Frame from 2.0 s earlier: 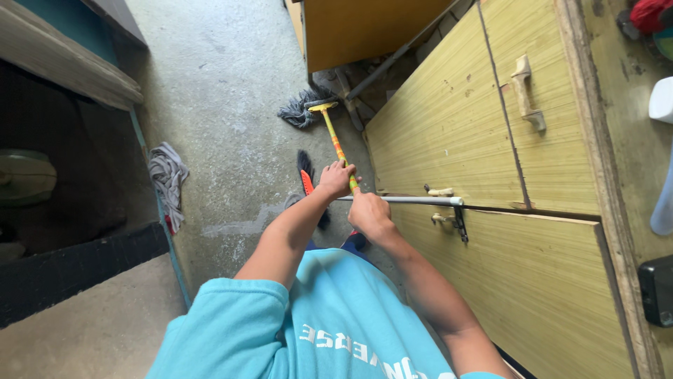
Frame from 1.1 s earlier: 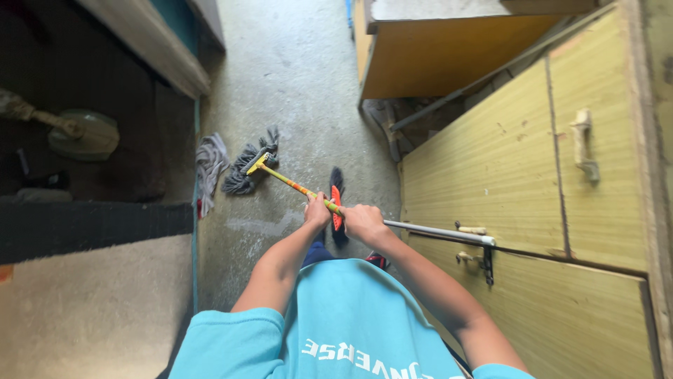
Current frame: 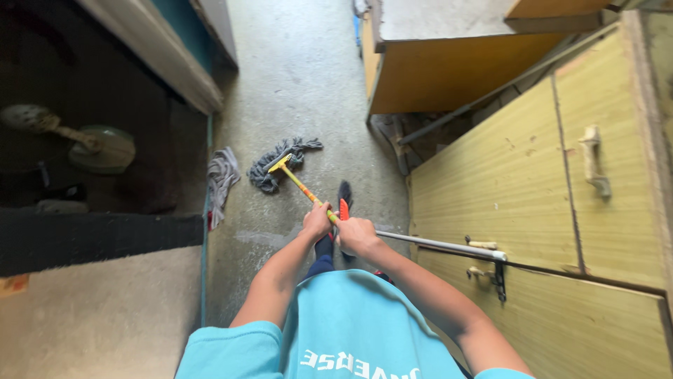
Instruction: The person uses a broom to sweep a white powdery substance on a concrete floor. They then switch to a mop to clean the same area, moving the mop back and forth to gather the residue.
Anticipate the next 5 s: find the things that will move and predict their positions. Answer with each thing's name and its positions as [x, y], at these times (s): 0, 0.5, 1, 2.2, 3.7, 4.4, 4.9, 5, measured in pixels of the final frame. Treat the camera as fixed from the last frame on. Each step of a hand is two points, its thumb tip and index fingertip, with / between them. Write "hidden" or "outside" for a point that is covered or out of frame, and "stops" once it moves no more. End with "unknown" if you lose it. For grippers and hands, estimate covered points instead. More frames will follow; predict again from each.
yellow-handled gray string mop: [301, 186] [327, 187] [366, 173] [374, 182] [344, 186] [344, 182] [302, 175] [312, 176]
left hand: [339, 213]/[330, 210] [367, 206]/[360, 200] [398, 212]/[389, 205] [412, 223]/[401, 221] [394, 212]/[384, 215] [380, 225]/[367, 223] [360, 202]/[347, 207] [370, 205]/[358, 209]
right hand: [343, 236]/[340, 229] [376, 226]/[372, 222] [403, 232]/[405, 230] [413, 237]/[416, 238] [398, 231]/[400, 223] [376, 241]/[382, 243] [367, 229]/[373, 223] [375, 229]/[382, 224]

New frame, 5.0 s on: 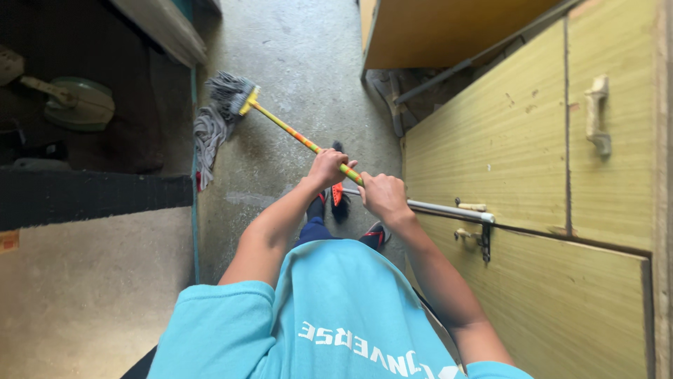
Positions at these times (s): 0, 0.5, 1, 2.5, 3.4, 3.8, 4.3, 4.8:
yellow-handled gray string mop: [293, 134] [339, 140] [317, 125] [281, 164] [325, 137] [272, 164] [353, 133] [331, 136]
left hand: [355, 164]/[343, 169] [392, 170]/[381, 177] [358, 166]/[350, 155] [329, 181]/[322, 175] [366, 170]/[357, 169] [316, 176]/[309, 176] [374, 178]/[374, 173] [369, 178]/[359, 172]
right hand: [358, 187]/[366, 182] [390, 194]/[400, 190] [361, 184]/[358, 174] [339, 196]/[337, 191] [369, 188]/[371, 185] [333, 190]/[323, 187] [379, 197]/[387, 199] [368, 195]/[376, 196]

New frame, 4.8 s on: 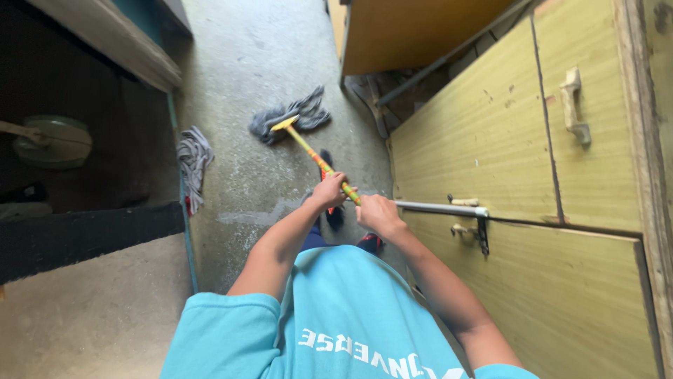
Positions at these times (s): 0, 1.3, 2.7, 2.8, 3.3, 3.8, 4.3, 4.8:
yellow-handled gray string mop: [312, 154] [303, 155] [305, 159] [307, 160] [303, 136] [277, 73] [297, 54] [285, 22]
left hand: [355, 190]/[345, 185] [342, 192]/[332, 183] [323, 179]/[327, 183] [324, 178]/[329, 184] [312, 156]/[320, 162] [282, 102]/[284, 103] [311, 85]/[313, 71] [308, 48]/[307, 38]
right hand: [356, 208]/[364, 207] [359, 212]/[365, 207] [338, 225]/[338, 217] [336, 225]/[336, 217] [323, 197]/[322, 191] [286, 130]/[291, 127] [313, 73]/[320, 69] [319, 13]/[321, 14]

